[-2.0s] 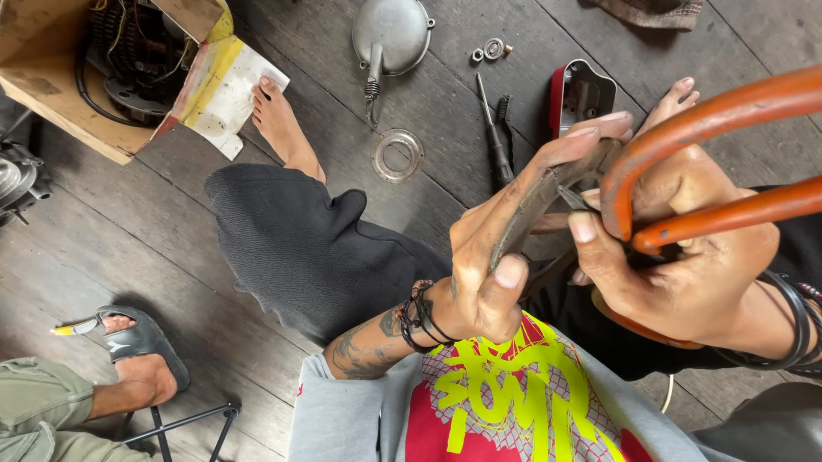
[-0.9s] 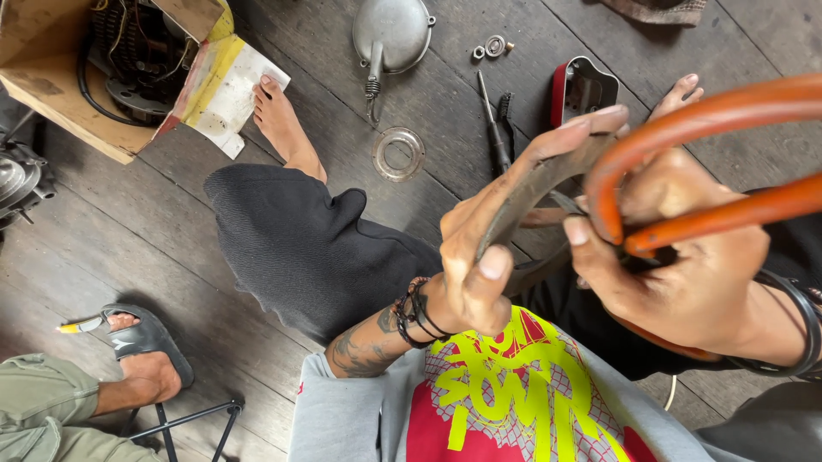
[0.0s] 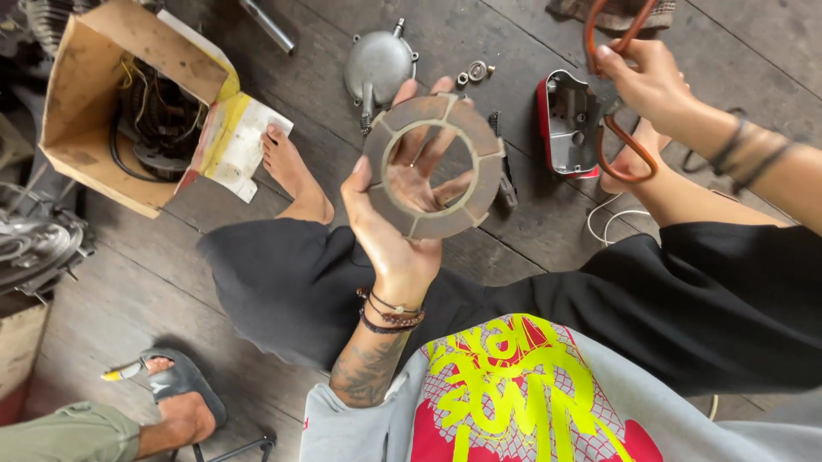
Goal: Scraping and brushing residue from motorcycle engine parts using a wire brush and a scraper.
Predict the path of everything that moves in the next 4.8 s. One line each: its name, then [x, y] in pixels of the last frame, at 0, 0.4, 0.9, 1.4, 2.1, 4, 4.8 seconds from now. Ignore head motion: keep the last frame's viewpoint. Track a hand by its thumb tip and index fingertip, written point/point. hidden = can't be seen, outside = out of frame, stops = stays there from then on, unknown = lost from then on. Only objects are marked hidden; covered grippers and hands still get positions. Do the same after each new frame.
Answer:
ring-shaped clutch friction plate: [432, 166] [423, 162] [417, 157] [420, 161] [402, 162] [513, 175] [510, 186]
orange-handled scissors: [614, 96] [562, 24] outside outside [522, 29] stops
black wire brush: [498, 141] [498, 141] [498, 141] [498, 141] [503, 145] [727, 46] [694, 86]
left hand: [366, 159]/[407, 84] [362, 152]/[397, 81] [355, 150]/[388, 81] [358, 152]/[393, 83] [340, 153]/[381, 81] [482, 195]/[498, 138] [484, 199]/[501, 166]
right hand: [605, 54]/[602, 65] outside outside [523, 33]/[529, 38] [510, 157]/[521, 147] [699, 65]/[715, 39] [689, 83]/[719, 54]

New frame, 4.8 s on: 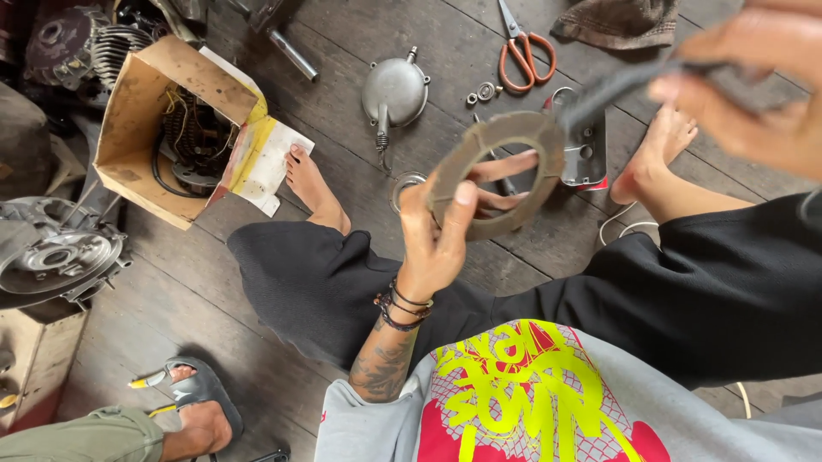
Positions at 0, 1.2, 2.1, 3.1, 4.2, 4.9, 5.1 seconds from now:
ring-shaped clutch friction plate: [497, 176] [517, 185] [479, 155] [420, 156] [421, 164] [419, 169] [425, 171]
black wire brush: [655, 74] [632, 69] [645, 47] [561, 189] [571, 134] [577, 123] [581, 124]
left hand: [471, 186]/[489, 159] [508, 194]/[527, 153] [448, 170]/[453, 113] [355, 166]/[378, 103] [348, 170]/[377, 117] [340, 181]/[371, 129] [345, 180]/[381, 118]
right hand: [668, 80]/[693, 52] [635, 107]/[663, 75] [659, 48]/[663, 37] [581, 164]/[579, 152] [606, 119]/[601, 97] [604, 135]/[597, 111] [607, 134]/[603, 111]

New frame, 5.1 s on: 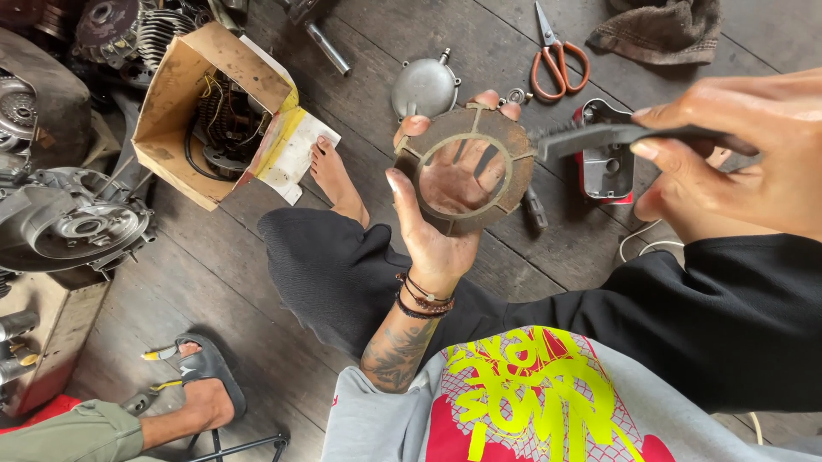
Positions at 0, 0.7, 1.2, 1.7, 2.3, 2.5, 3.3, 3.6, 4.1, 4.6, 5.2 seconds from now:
ring-shaped clutch friction plate: [464, 171] [467, 170] [467, 172] [470, 172] [476, 171] [473, 169] [466, 160] [454, 158] [502, 165] [519, 168] [533, 180]
black wire brush: [638, 133] [641, 142] [642, 143] [642, 141] [621, 151] [628, 142] [622, 174] [608, 185] [592, 189] [598, 166] [588, 152]
left hand: [385, 172]/[427, 116] [387, 172]/[429, 123] [389, 170]/[450, 109] [390, 173]/[468, 108] [399, 175]/[445, 123] [406, 175]/[451, 125] [378, 178]/[433, 110] [390, 179]/[416, 112] [447, 174]/[482, 110] [469, 172]/[510, 113] [487, 162]/[543, 102]
right hand: [649, 151]/[649, 128] [651, 156]/[656, 131] [654, 153]/[658, 133] [653, 153]/[657, 137] [636, 162]/[640, 141] [641, 157]/[640, 140] [638, 175]/[640, 167] [610, 182]/[620, 177] [583, 182]/[585, 173] [590, 174]/[595, 166] [568, 155]/[596, 136]

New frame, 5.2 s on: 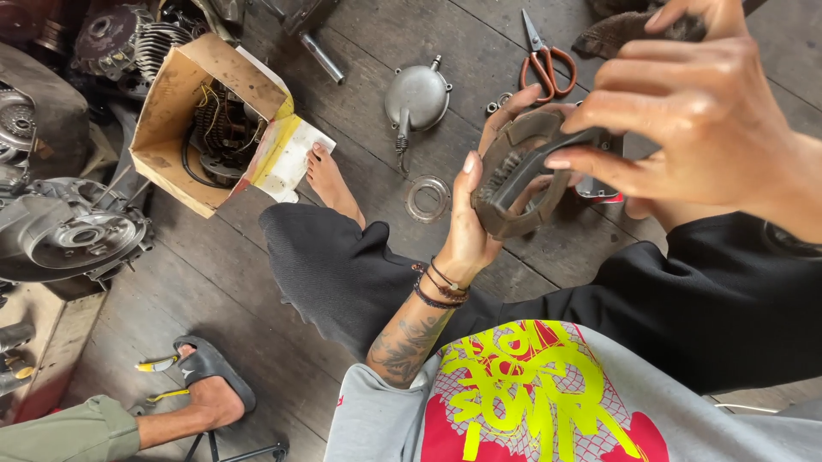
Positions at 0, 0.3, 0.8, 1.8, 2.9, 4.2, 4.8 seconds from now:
ring-shaped clutch friction plate: [524, 171] [513, 168] [522, 173] [513, 169] [512, 170] [502, 169] [494, 164]
black wire brush: [578, 141] [583, 149] [599, 139] [587, 162] [606, 174] [633, 151] [591, 182]
left hand: [478, 154]/[531, 93] [468, 161]/[523, 88] [476, 154]/[541, 88] [463, 157]/[545, 99] [458, 151]/[545, 100] [438, 155]/[526, 99] [429, 154]/[509, 93]
right hand: [558, 145]/[585, 125] [558, 153]/[594, 134] [582, 139]/[623, 123] [562, 148]/[608, 145] [583, 165]/[617, 153] [621, 164]/[678, 150] [566, 177]/[595, 162]

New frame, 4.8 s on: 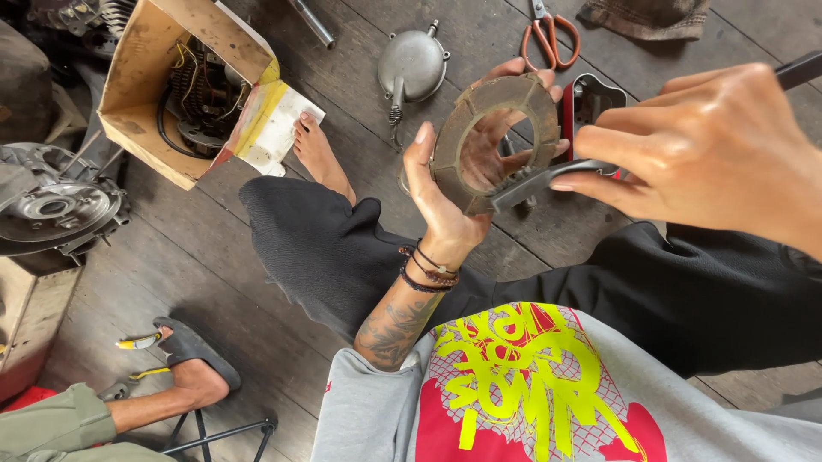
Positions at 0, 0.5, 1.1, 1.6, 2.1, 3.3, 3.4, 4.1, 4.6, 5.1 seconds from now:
ring-shaped clutch friction plate: [496, 144] [514, 153] [494, 149] [500, 152] [511, 156] [515, 107] [508, 133] [492, 139] [489, 143] [470, 119]
black wire brush: [597, 164] [581, 136] [641, 78] [668, 40] [643, 79] [564, 154] [545, 193] [556, 127] [552, 138] [487, 133]
left hand: [427, 131]/[514, 66] [458, 147]/[548, 77] [422, 147]/[491, 88] [448, 169]/[514, 78] [485, 184]/[545, 91] [430, 104]/[496, 58] [421, 100]/[496, 47] [436, 138]/[500, 51] [420, 141]/[490, 49] [456, 113]/[439, 59]
right hand: [571, 158]/[602, 142] [571, 133]/[625, 130] [644, 80]/[692, 77] [689, 39]/[701, 26] [657, 81]/[683, 57] [563, 146]/[547, 131] [563, 178]/[530, 155] [585, 140]/[577, 120] [578, 150]/[570, 134] [518, 163]/[510, 134]

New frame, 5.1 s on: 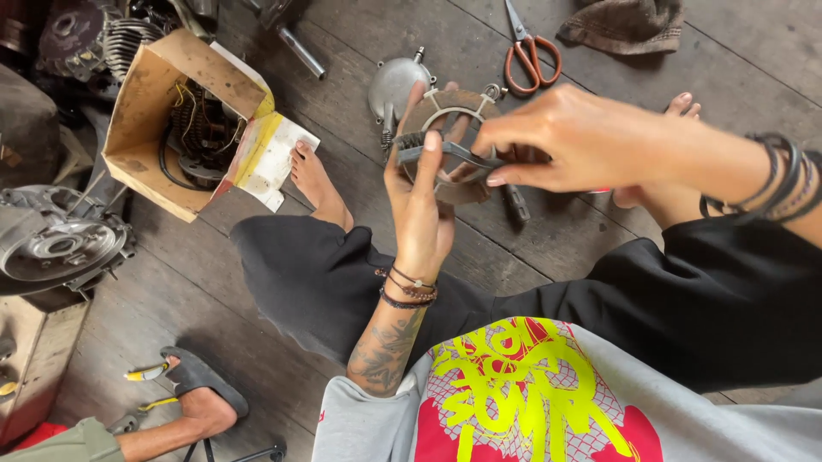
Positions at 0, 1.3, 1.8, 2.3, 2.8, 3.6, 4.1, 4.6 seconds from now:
ring-shaped clutch friction plate: [452, 145] [414, 137] [412, 138] [409, 137] [404, 136] [416, 168] [430, 161] [426, 157]
orange-handled scissors: [527, 50] hidden hidden [794, 363] [729, 366] hidden hidden hidden
black wire brush: [469, 157] [447, 111] [449, 108] [446, 108] [439, 107] [431, 147] [565, 113] [554, 119]
left hand: [437, 141]/[419, 89] [376, 125]/[373, 94] [370, 125]/[372, 96] [370, 134]/[377, 89] [363, 136]/[367, 92] [380, 176]/[369, 98] [357, 184]/[381, 79] [348, 194]/[382, 84]

